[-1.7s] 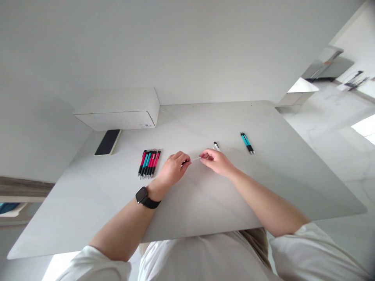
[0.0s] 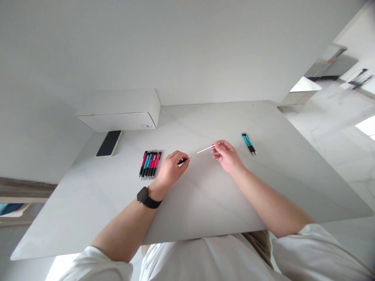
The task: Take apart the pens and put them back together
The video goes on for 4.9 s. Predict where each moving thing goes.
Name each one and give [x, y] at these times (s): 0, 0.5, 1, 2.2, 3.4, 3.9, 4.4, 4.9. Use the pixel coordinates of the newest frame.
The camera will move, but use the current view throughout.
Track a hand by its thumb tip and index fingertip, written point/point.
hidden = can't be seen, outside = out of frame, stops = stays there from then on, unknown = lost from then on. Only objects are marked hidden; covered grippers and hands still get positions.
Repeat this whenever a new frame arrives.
thin white ink refill: [206, 149] [213, 151] [211, 150] [212, 147] stops
black pen grip section: [182, 161] [183, 162] [184, 162] [183, 162] [188, 165] [197, 161] stops
silver pen tip cone: [179, 165] [179, 166] [179, 166] [179, 165] [182, 168] [190, 163] hidden hidden
small pen spring: [190, 158] [191, 159] [191, 160] [202, 147] hidden [201, 151] stops
left hand: [188, 160]/[189, 161] [189, 161]/[190, 161] [189, 162]/[190, 162] [189, 162]/[189, 159] [194, 167]/[193, 162] [193, 164]/[193, 162] stops
right hand: [216, 145]/[216, 146] [210, 143]/[211, 140] [208, 144]/[208, 141] [205, 146]/[203, 147] [194, 162]/[196, 165] [202, 160]/[202, 165] [202, 161]/[203, 169] [201, 160]/[200, 165]

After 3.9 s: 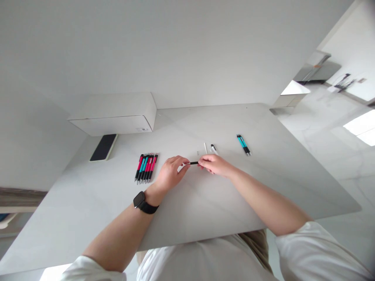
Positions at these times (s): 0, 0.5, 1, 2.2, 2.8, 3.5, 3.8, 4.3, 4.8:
black pen grip section: [194, 163] [195, 165] [193, 163] [193, 164] [205, 150] [195, 156] [191, 154] stops
silver pen tip cone: [187, 165] hidden hidden hidden [178, 166] [174, 163] [174, 163] [174, 162] [177, 160]
left hand: [189, 166]/[190, 164] [190, 166]/[191, 168] [188, 165]/[189, 166] [188, 165]/[189, 164] [185, 162]/[188, 161] [180, 160]/[182, 160] [180, 161]/[182, 160] [180, 161]/[181, 160] [180, 155]/[180, 157]
right hand: [199, 162]/[199, 167] [199, 163]/[200, 171] [198, 162]/[197, 167] [198, 164]/[197, 167] [208, 152]/[205, 150] [196, 152]/[192, 155] [193, 149]/[188, 152] [193, 158]/[186, 152] [200, 173]/[197, 172]

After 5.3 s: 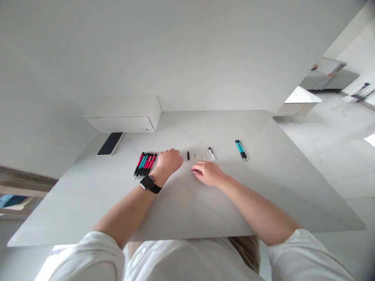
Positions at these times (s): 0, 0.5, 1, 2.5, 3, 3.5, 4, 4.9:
left hand: [180, 156]/[177, 157] [180, 158]/[179, 155] [180, 157]/[180, 153] [186, 173]/[191, 173] stops
right hand: [195, 173]/[192, 174] [194, 171]/[192, 173] [195, 171]/[192, 173] [200, 178]/[198, 174] stops

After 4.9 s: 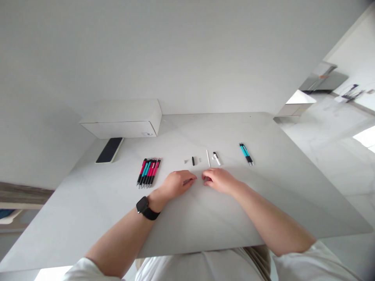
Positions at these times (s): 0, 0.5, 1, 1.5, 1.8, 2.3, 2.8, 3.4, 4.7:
black pen grip section: [193, 161] [193, 161] [193, 161] [193, 160] [197, 171] stops
silver pen tip cone: [186, 162] [185, 163] [183, 165] [182, 166] [187, 169] stops
left hand: [193, 181]/[198, 180] [185, 165]/[188, 158] [183, 167]/[186, 166] [184, 168]/[185, 167] [188, 171]/[188, 169] [190, 173]/[190, 170] stops
right hand: [206, 184]/[204, 181] [207, 169]/[203, 168] [197, 159]/[192, 160] [196, 162]/[194, 161] [199, 173]/[199, 172] [199, 174]/[197, 173] [201, 174]/[196, 172] [198, 175]/[197, 171] [200, 175]/[199, 167]

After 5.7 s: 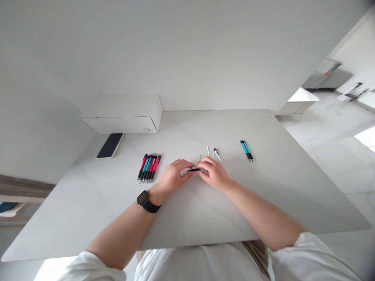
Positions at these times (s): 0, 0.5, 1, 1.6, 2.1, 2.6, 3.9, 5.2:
thin white ink refill: [208, 151] [208, 151] [208, 151] [208, 151] [208, 151] [208, 151] [208, 151] [199, 163]
black pen grip section: [195, 170] [189, 163] [188, 163] [187, 161] [190, 164] [189, 163] [189, 163] [184, 160]
silver pen tip cone: [188, 171] [183, 167] [182, 166] [181, 164] [183, 166] [183, 166] [182, 166] [178, 163]
left hand: [193, 172]/[195, 168] [188, 167]/[191, 163] [188, 166]/[191, 163] [188, 165]/[189, 162] [190, 167]/[192, 164] [190, 167]/[192, 163] [189, 166]/[191, 163] [185, 163]/[186, 160]
right hand: [200, 172]/[196, 169] [206, 154]/[203, 153] [202, 157]/[200, 154] [203, 155]/[202, 153] [198, 159]/[197, 159] [199, 159]/[198, 158] [210, 158]/[212, 157] [208, 166]/[206, 164]

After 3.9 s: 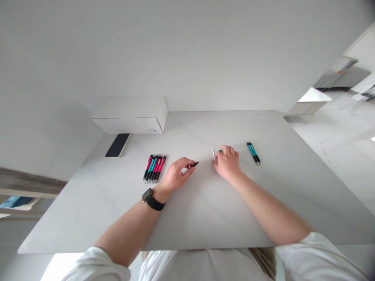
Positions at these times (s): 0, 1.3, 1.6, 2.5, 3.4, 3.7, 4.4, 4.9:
thin white ink refill: [214, 154] [205, 165] [210, 160] [208, 155] [208, 156] [207, 159] [205, 161] [204, 160]
right hand: [215, 160]/[218, 158] [213, 168]/[211, 166] [213, 161]/[208, 161] [208, 158]/[208, 156] [207, 159]/[205, 158] [204, 161]/[203, 159] [202, 163]/[200, 162] [206, 161]/[204, 159]

